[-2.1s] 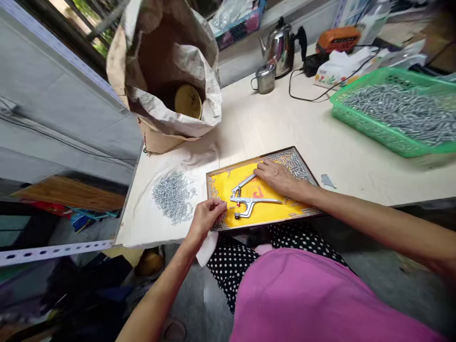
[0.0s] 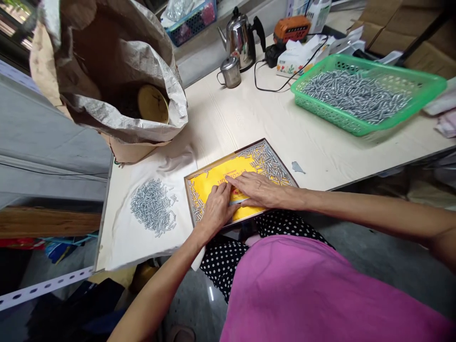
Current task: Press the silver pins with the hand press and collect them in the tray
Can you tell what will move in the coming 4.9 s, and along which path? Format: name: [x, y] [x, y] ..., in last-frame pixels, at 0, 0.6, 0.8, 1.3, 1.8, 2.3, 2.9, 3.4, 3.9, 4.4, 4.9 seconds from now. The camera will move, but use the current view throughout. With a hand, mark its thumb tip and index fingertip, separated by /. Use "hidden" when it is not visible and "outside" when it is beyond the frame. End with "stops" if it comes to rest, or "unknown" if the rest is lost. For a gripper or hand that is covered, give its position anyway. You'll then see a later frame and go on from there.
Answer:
silver hand press pliers: [234, 199] [230, 198] [228, 196] [221, 199] [223, 190] [226, 190] [226, 191] stops
small silver pin: hidden hidden hidden hidden [175, 198] [216, 203] [214, 207] [220, 208] [220, 210] [221, 211] [222, 213]
left hand: [239, 203]/[234, 183] [237, 201]/[233, 191] [225, 199]/[226, 197] [174, 204]/[180, 206] [175, 199]/[178, 199] [218, 203]/[216, 205] [214, 207]/[212, 211] [223, 204]/[217, 212] [224, 207]/[217, 217] [225, 210]/[215, 220] [230, 211]/[218, 222]
right hand: [237, 204]/[226, 182] [235, 200]/[233, 190] [239, 198]/[236, 197] [237, 196]/[236, 199] [237, 188]/[239, 193] [241, 185]/[241, 189] [238, 188]/[240, 191] [239, 190]/[239, 192] [239, 190]/[238, 193] [240, 190]/[239, 194] [233, 179]/[230, 181]

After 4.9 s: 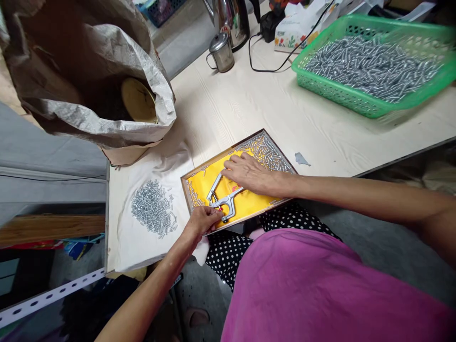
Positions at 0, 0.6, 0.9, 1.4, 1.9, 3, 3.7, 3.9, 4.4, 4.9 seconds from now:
silver hand press pliers: [225, 194] [228, 197] [228, 197] [229, 198] [237, 192] [226, 200] [222, 191] stops
small silver pin: hidden hidden hidden hidden hidden hidden hidden [170, 201] [200, 209] [218, 211]
left hand: [230, 212]/[219, 223] [231, 214]/[224, 224] [233, 213]/[225, 223] [231, 214]/[223, 225] [239, 200]/[235, 182] [232, 209]/[234, 205] [169, 201]/[172, 201] [168, 203]/[172, 202] [199, 208]/[199, 210] [220, 208]/[216, 215]
right hand: [232, 177]/[229, 179] [229, 167]/[231, 171] [229, 176]/[232, 172] [243, 195]/[235, 176] [245, 199]/[242, 183] [228, 187]/[230, 185] [237, 194]/[242, 194] [239, 194]/[242, 194] [240, 194]/[239, 197] [240, 192]/[238, 197]

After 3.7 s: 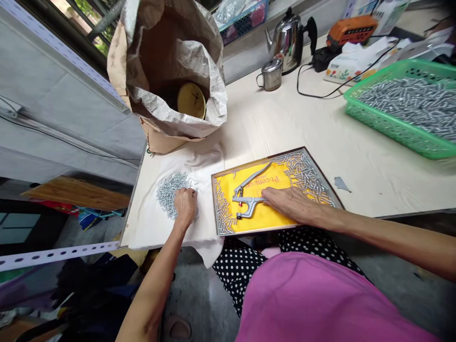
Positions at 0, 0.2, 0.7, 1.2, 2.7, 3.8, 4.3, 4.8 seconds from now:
silver hand press pliers: [250, 195] [250, 196] [250, 196] [250, 197] [257, 200] [253, 201] [250, 207] [251, 205]
small silver pin: hidden [195, 193] [228, 206] [244, 212] hidden hidden hidden hidden
left hand: [194, 193]/[196, 194] [193, 194]/[195, 195] [228, 205]/[226, 207] [246, 210]/[241, 216] [262, 206]/[257, 184] [264, 210]/[265, 210] [194, 184]/[198, 189] [243, 213]/[240, 218]
right hand: [265, 201]/[269, 203] [266, 202]/[268, 203] [269, 202]/[266, 205] [270, 199]/[265, 205] [264, 207]/[261, 187] [260, 181]/[260, 183] stops

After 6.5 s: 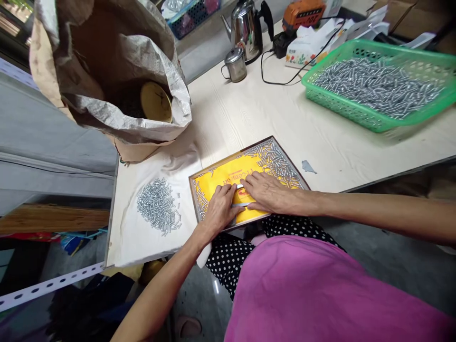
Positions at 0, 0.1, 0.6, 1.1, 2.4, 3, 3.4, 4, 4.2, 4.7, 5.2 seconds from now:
left hand: [242, 205]/[240, 188] [241, 204]/[240, 195] [246, 206]/[248, 204] [178, 203]/[180, 205] [223, 212]/[221, 219] [222, 212]/[220, 220] [223, 214]/[221, 222] [221, 216]/[220, 223] [235, 213]/[231, 201] [245, 202]/[244, 199] [253, 208]/[252, 209]
right hand: [247, 202]/[243, 188] [247, 199]/[245, 195] [244, 184]/[245, 183] [244, 174]/[243, 178] [243, 174]/[240, 177] [242, 173]/[242, 177] [242, 189]/[242, 179] [252, 205]/[236, 182] [252, 205]/[238, 185] [248, 199]/[247, 200] [244, 177]/[247, 179]

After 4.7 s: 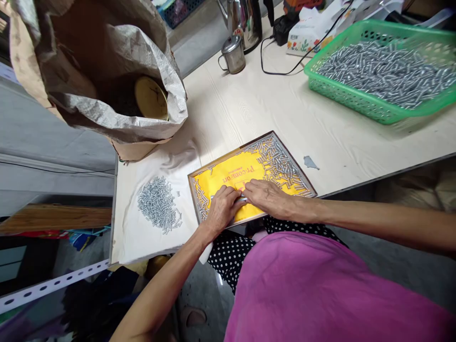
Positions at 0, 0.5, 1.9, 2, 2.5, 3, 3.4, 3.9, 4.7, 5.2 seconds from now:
silver hand press pliers: [242, 198] [235, 194] [234, 200] [233, 200] [229, 194] [229, 194] [228, 204] [233, 198] stops
small silver pin: hidden hidden [175, 196] [173, 195] [176, 209] [174, 218] [201, 217] [225, 214] stops
left hand: [244, 201]/[243, 197] [252, 207]/[252, 208] [173, 198]/[178, 200] [173, 197]/[176, 198] [180, 210]/[180, 209] [171, 219]/[173, 218] [201, 217]/[200, 215] [227, 211]/[223, 220] stops
right hand: [247, 198]/[247, 199] [243, 176]/[246, 178] [244, 171]/[242, 175] [238, 172]/[238, 173] [177, 205]/[181, 208] [174, 211]/[176, 216] [223, 202]/[228, 202] [254, 198]/[248, 201] [249, 204]/[235, 182] [249, 204]/[243, 181]

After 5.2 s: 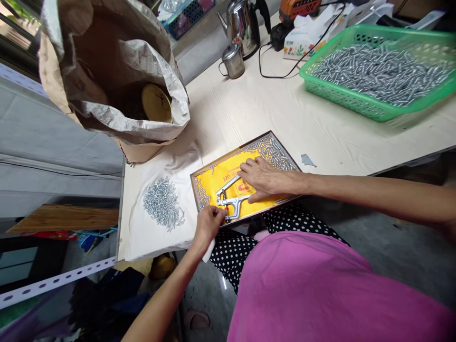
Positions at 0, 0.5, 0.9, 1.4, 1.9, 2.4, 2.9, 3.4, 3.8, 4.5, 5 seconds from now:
silver hand press pliers: [233, 197] [239, 193] [240, 192] [233, 194] [232, 198] [236, 192] [235, 191] [235, 194] [235, 197] [242, 192] [240, 187]
small silver pin: hidden hidden hidden hidden [178, 208] [225, 205] [226, 205] [227, 209] [226, 211] hidden hidden
left hand: [229, 210]/[225, 216] [243, 198]/[242, 183] [243, 198]/[242, 190] [230, 201]/[231, 199] [178, 207]/[180, 212] [222, 205]/[223, 209] [225, 202]/[225, 209] [226, 208]/[225, 215] [226, 209]/[224, 218] [246, 197]/[242, 182] [239, 191]/[234, 183]
right hand: [248, 201]/[243, 179] [246, 195]/[245, 185] [247, 196]/[245, 187] [245, 169]/[246, 173] [245, 170]/[245, 174] [247, 164]/[247, 167] [247, 164]/[245, 167] [246, 192]/[238, 170] [253, 200]/[238, 178] [251, 197]/[241, 178] [246, 193]/[240, 179]

